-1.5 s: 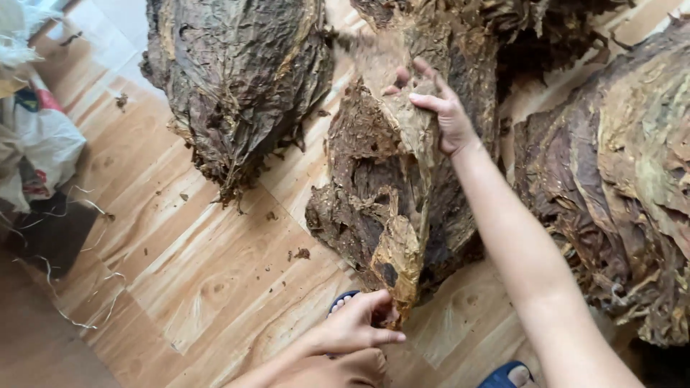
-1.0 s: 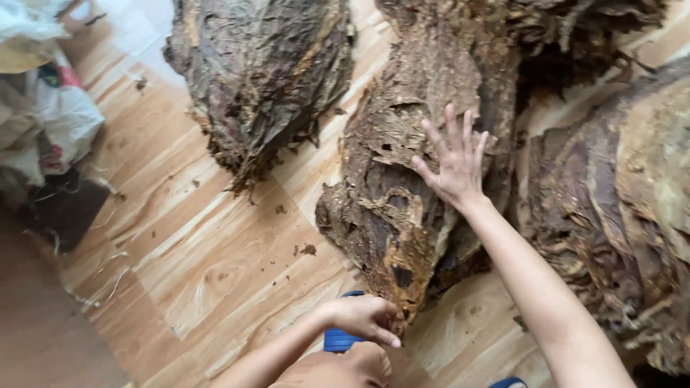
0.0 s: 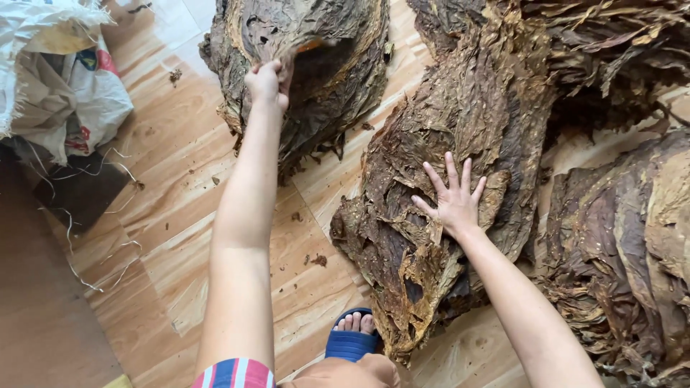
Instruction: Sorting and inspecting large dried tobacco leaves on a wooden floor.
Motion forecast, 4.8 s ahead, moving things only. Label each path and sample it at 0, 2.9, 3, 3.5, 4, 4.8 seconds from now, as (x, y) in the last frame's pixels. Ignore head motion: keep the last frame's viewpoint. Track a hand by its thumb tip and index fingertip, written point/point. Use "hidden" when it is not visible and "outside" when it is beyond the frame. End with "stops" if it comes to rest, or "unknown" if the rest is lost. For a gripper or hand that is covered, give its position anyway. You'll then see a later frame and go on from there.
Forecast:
gray-brown tobacco leaf with small hole: (296, 22) hidden hidden (643, 274) (643, 274) hidden
smooth purplish-brown tobacco leaf: hidden (280, 41) (270, 37) (293, 129) (548, 261) outside
left hand: (277, 60)/(262, 60) (283, 124)/(273, 119) (286, 111)/(275, 106) (338, 213)/(299, 178) (505, 386)/(534, 352) outside
right hand: (412, 198)/(424, 163) (631, 157)/(648, 133) (546, 162)/(566, 142) (404, 174)/(391, 177) (619, 201)/(608, 175) outside

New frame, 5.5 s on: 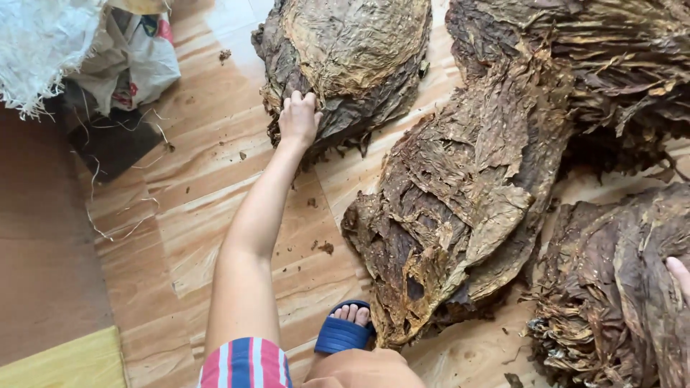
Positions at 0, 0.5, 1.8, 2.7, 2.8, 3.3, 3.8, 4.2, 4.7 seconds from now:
broad golden-tan tobacco leaf: (350, 38) (357, 29) (667, 275) outside outside outside (635, 252) stops
wrinkled olive-brown tobacco leaf: hidden hidden (385, 71) (385, 71) (385, 71) (353, 51) (368, 39) (379, 118) (551, 202)
left hand: (322, 115)/(312, 107) (334, 84)/(338, 100) (563, 374)/outside outside (680, 340)/(668, 309) (326, 107)/(317, 95) (344, 93)/(335, 93) (377, 202)/(384, 134) (487, 294)/(513, 262)

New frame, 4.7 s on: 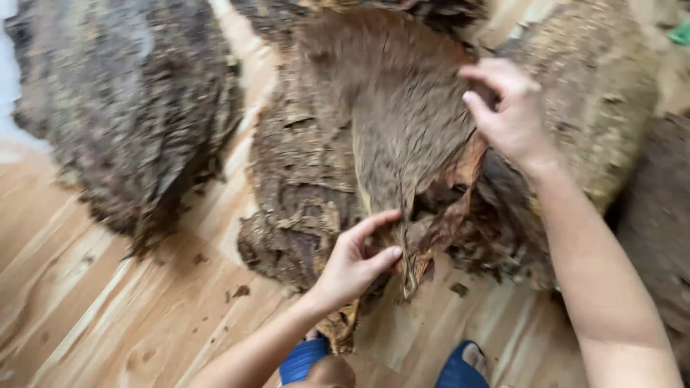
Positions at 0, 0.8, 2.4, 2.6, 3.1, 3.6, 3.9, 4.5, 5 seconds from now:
wrinkled olive-brown tobacco leaf: (404, 129) (539, 113) stops
narrow dark gray tobacco leaf with hole: (135, 97) (135, 97) (135, 109) (222, 144) (300, 189) (302, 172) stops
small pale brown tobacco leaf: hidden hidden (136, 132) (136, 132) (136, 132) (136, 132) (136, 132) (174, 139) (279, 175)
left hand: (397, 253)/(399, 212) (611, 182)/(602, 115) (192, 201)/(193, 199) (288, 235)/(277, 205) (374, 333)/(354, 299) (331, 294)/(318, 272) (165, 227)/(150, 225) (235, 223)/(225, 220) (332, 287)/(269, 227)
right hand: (468, 101)/(462, 74) (597, 58)/(664, 19) (330, 118)/(333, 121) (300, 132)/(270, 155) (289, 148)/(272, 103) (347, 147)/(361, 103) (324, 187)/(316, 161) (294, 170)/(289, 171) (315, 122)/(315, 106)

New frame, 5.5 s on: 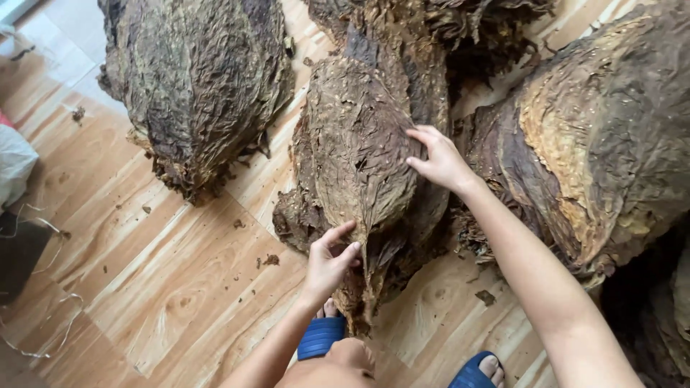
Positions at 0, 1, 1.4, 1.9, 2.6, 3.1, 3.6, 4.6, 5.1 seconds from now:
small pale brown tobacco leaf: (361, 145) (384, 143) (384, 143) (384, 143) hidden hidden hidden hidden hidden
gray-brown veined tobacco leaf: (199, 75) (199, 75) (194, 92) (249, 156) (388, 153) stops
broad greenish-tan tobacco leaf: hidden hidden hidden (154, 107) (154, 107) (179, 108) (271, 152) (645, 143) (557, 151)
left hand: (360, 244)/(352, 219) (298, 204)/(296, 192) (203, 187)/(192, 191) (283, 229)/(282, 237) (339, 263)/(329, 264) (194, 171)/(188, 173) (313, 239)/(307, 236) (572, 165)/(569, 169) (313, 172)/(312, 155)
right hand: (411, 163)/(407, 132) (353, 204)/(348, 181) (354, 205)/(346, 185) (314, 154)/(307, 164) (414, 210)/(406, 186) (366, 197)/(364, 170) (335, 131)/(323, 147) outside unknown

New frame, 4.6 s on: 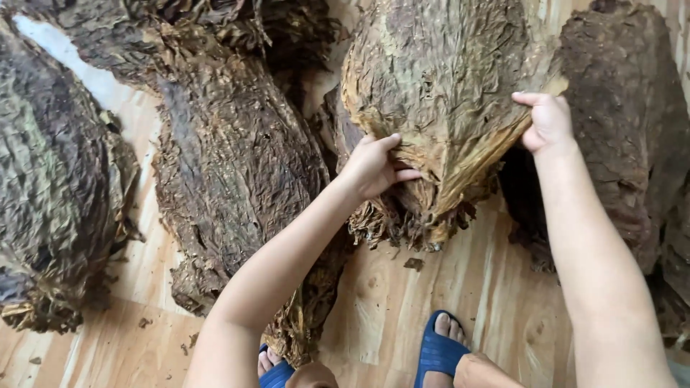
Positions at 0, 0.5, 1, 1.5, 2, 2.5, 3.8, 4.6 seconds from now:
broad greenish-tan tobacco leaf: (447, 86) (390, 119) (390, 119) (390, 119) (390, 119) (390, 119) hidden hidden
long gray-green tobacco leaf: (49, 172) (49, 172) (48, 200) (156, 241) (235, 180) (245, 194) (243, 189) (243, 189)
left hand: (395, 134)/(398, 137) (161, 251)/(151, 235) (47, 300)/(38, 304) (152, 363)/(134, 332) (244, 358)/(226, 320) (221, 315)/(243, 309) (17, 337)/(11, 340) outside

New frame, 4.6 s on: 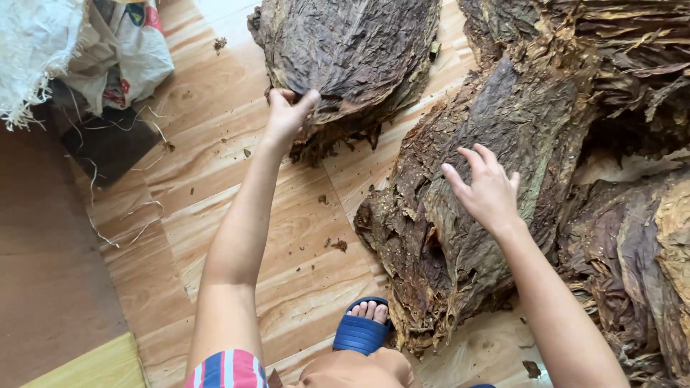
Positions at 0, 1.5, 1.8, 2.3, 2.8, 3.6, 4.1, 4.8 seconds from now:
broad dark purple tobacco leaf: (345, 43) outside outside hidden hidden outside stops
yellow-ochre tobacco leaf: hidden (350, 46) (350, 46) (350, 46) (351, 46) (474, 182) (493, 169) (508, 173)
left hand: (316, 99)/(294, 90) outside outside (382, 145)/(394, 127) (327, 117)/(326, 121) (440, 323)/(438, 318) (437, 270)/(431, 264) (329, 126)/(320, 122)
right hand: (444, 167)/(457, 151) outside outside (680, 269)/outside unknown

